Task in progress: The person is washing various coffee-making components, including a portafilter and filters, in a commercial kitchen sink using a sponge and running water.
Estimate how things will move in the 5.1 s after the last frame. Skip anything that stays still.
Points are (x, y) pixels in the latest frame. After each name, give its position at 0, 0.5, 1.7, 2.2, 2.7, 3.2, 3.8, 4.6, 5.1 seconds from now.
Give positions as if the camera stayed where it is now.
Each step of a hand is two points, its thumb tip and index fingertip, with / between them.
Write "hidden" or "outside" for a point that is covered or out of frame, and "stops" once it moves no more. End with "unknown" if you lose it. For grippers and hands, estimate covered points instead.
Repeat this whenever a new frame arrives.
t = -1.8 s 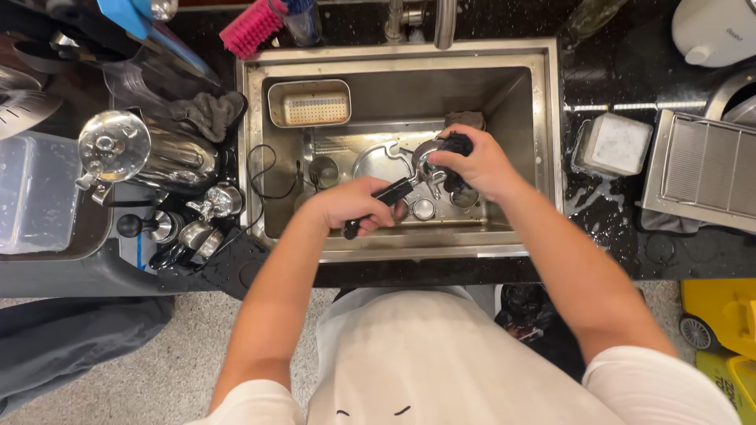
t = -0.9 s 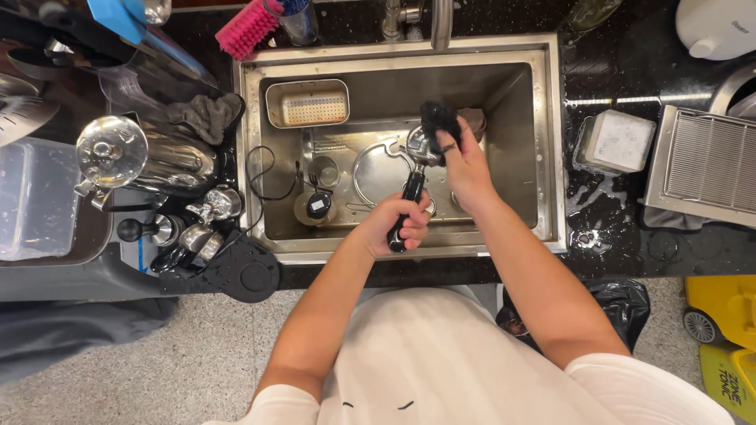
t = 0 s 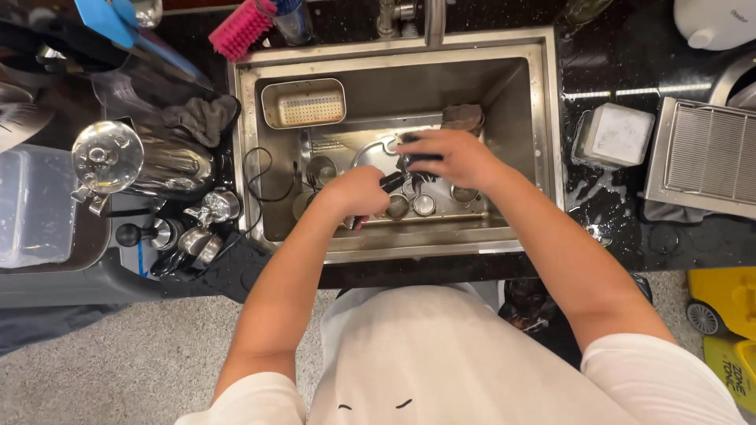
portafilter with black handle: (399, 178) (411, 166) (401, 171) (405, 187) (423, 181) (422, 191) (434, 170) (440, 155) (426, 135)
black scrubbing sponge: (419, 151) (467, 119) (464, 137) (415, 156) (452, 139) (430, 128) (470, 155) (648, 125) (627, 149)
left hand: (377, 210)/(377, 208) (390, 192)/(377, 183) (397, 195)/(380, 186) (414, 193)/(410, 208) (414, 190)/(427, 210) (411, 195)/(423, 226) (418, 169)/(435, 208) (454, 182)/(448, 185) (444, 170)/(434, 157)
right hand: (412, 170)/(400, 145) (454, 96)/(458, 89) (458, 158)/(456, 131) (421, 193)/(411, 185) (457, 146)/(442, 137) (437, 151)/(421, 136) (466, 163)/(472, 132) (630, 130)/(658, 113) (461, 52)/(458, 1)

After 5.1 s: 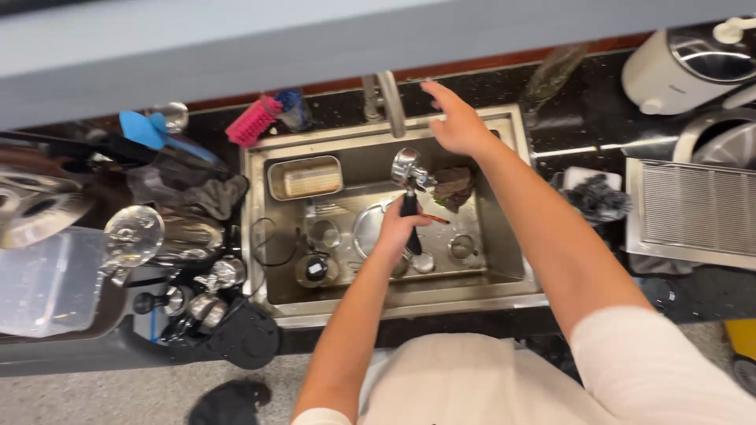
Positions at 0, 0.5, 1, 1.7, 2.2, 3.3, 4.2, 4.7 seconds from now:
portafilter with black handle: (410, 191) (389, 198) (401, 206) (400, 198) (400, 199) (411, 205) (413, 200) (413, 178)
left hand: (428, 221)/(418, 210) (412, 208)/(404, 212) (388, 180)/(408, 209) (370, 164)/(405, 183) (377, 167)/(409, 183) (396, 189)/(411, 188) (409, 180)/(415, 177) (404, 185)/(408, 160)
right hand: (432, 123)/(425, 85) (400, 153)/(398, 134) (417, 173)/(407, 180) (414, 197)/(398, 179) (426, 200)/(410, 175) (423, 182)/(415, 165) (422, 179)/(424, 163) (428, 178)/(421, 161)

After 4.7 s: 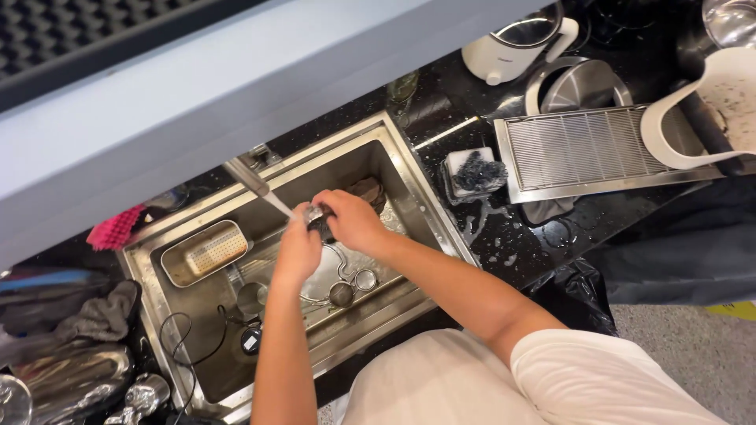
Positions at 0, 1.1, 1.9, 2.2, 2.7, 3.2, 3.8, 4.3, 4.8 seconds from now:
portafilter with black handle: (317, 220) (304, 228) (312, 228) (323, 206) (319, 215) (303, 234) (303, 216) (301, 232) (284, 210)
left hand: (312, 229)/(307, 203) (281, 225)/(300, 223) (304, 206)/(288, 192) (329, 186)/(306, 166) (301, 173)/(309, 167) (268, 199)/(279, 192) (274, 208)/(283, 211) (297, 232)/(307, 238) (310, 206)/(301, 195)
right hand: (329, 215)/(316, 202) (319, 243)/(309, 223) (326, 258)/(330, 251) (326, 236)/(330, 229) (320, 246)/(323, 239) (314, 250)/(302, 251) (287, 232)/(290, 217) (253, 202)/(263, 203) (272, 195)/(261, 203)

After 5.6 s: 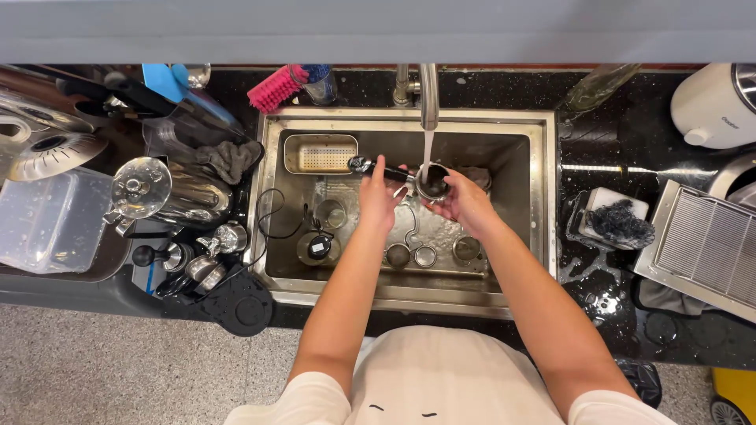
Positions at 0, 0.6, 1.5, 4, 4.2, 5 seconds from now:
portafilter with black handle: (411, 177) (409, 179) (417, 178) outside outside outside
left hand: (381, 157)/(385, 164) (365, 175)/(331, 161) (427, 194)/(422, 187) outside outside (419, 161)/(411, 146)
right hand: (449, 179)/(428, 170) (450, 175)/(434, 175) (489, 197)/(477, 193) unknown

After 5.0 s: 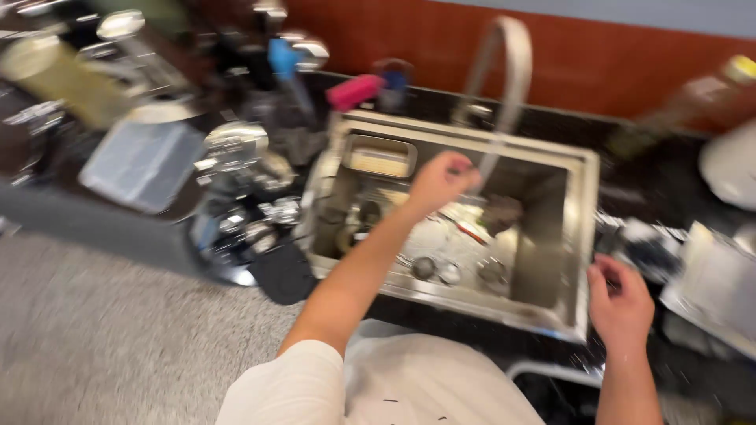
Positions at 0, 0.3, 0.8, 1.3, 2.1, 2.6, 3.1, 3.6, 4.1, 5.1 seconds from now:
black scrubbing sponge: (648, 254) (648, 254) (657, 263) (644, 250) (720, 245) (649, 234) (504, 224) (526, 237) (541, 234) (511, 241)
small mesh strainer: (423, 268) (423, 268) (423, 268) (423, 268) (443, 252) (492, 216) (496, 226) (521, 231) (531, 231) (514, 232)
left hand: (475, 178)/(468, 165) (506, 107)/(516, 119) (525, 136)/(529, 135) (400, 267)/(402, 260) (420, 265)/(418, 261) (467, 231)/(469, 240) (484, 242)/(489, 245) (501, 253)/(505, 255) (502, 252)/(502, 262) (483, 255)/(485, 266)
right hand: (596, 269)/(601, 261) (686, 311)/(699, 305) (645, 268)/(663, 254) (628, 262)/(652, 248) (705, 253)/(719, 241) (625, 227)/(638, 225) (493, 224)/(499, 209) (511, 239)/(514, 223) (527, 224)/(523, 215) (505, 255)/(504, 233)

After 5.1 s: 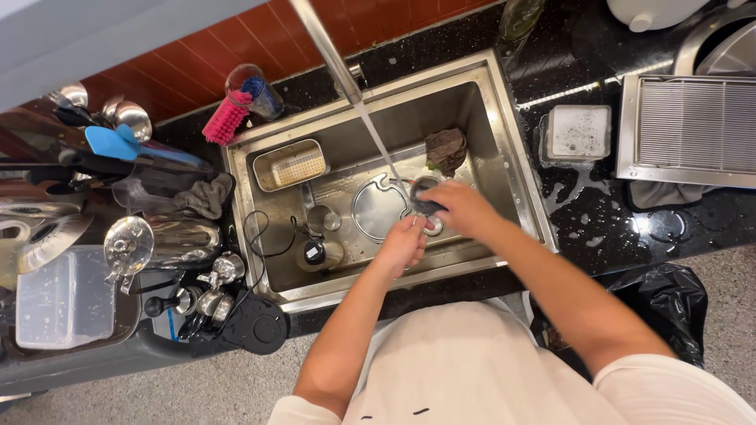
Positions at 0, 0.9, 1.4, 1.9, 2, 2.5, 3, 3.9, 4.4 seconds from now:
black scrubbing sponge: (430, 202) (440, 206) (452, 193) (460, 196) (494, 177) (571, 146) (588, 156) stops
small mesh strainer: (424, 195) (432, 206) (417, 194) (409, 187) (412, 182) (397, 167) (378, 175) (391, 152) (395, 160)
left hand: (423, 220)/(431, 228) (425, 226)/(429, 238) (407, 218)/(409, 227) (403, 214)/(408, 223) (405, 210)/(411, 220) (385, 188)/(402, 201) (383, 180)/(360, 167) (403, 148)/(396, 147) (392, 151)/(398, 153)
right hand: (439, 212)/(425, 192) (448, 217)/(437, 204) (455, 207)/(449, 191) (461, 202)/(458, 188) (494, 180)/(499, 164) (545, 158)/(576, 128) (390, 154)/(381, 157) (407, 135)/(397, 136) (404, 143)/(400, 153)

